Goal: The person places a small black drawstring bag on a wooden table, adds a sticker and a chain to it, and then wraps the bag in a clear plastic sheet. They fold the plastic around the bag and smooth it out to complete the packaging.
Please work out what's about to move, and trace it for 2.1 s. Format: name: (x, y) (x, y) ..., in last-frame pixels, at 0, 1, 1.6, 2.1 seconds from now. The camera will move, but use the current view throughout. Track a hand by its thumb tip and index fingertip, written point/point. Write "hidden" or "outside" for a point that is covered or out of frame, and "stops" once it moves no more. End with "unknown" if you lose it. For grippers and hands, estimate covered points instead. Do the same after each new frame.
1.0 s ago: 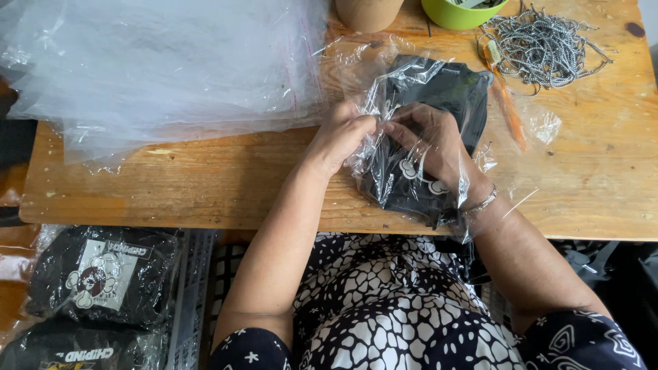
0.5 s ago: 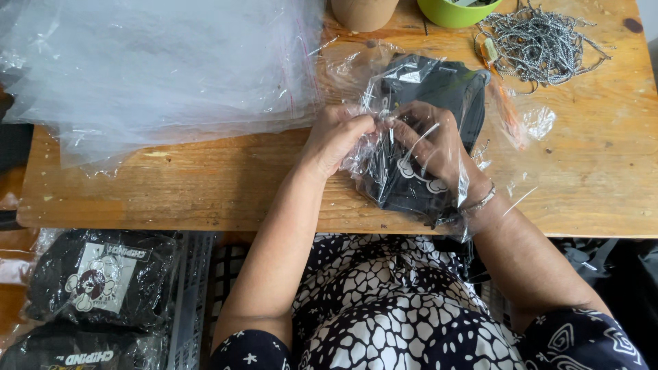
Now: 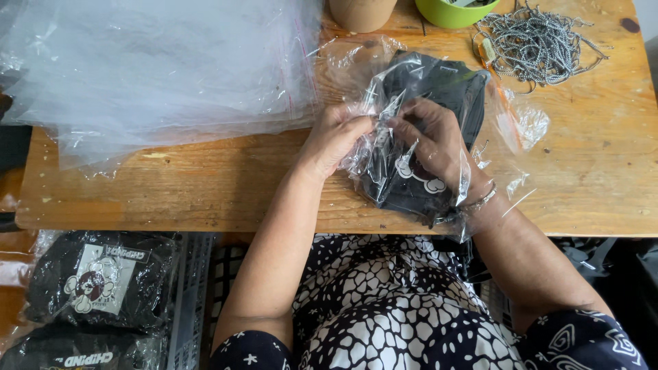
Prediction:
clear plastic bag: (430, 134) (435, 133) (433, 141) (435, 149)
left hand: (370, 131)/(374, 133) (333, 105)/(320, 69) (417, 105)/(414, 68) (406, 126)/(417, 96)
right hand: (390, 120)/(394, 123) (410, 115)/(395, 112) (415, 140)/(405, 126) (412, 166)/(409, 145)

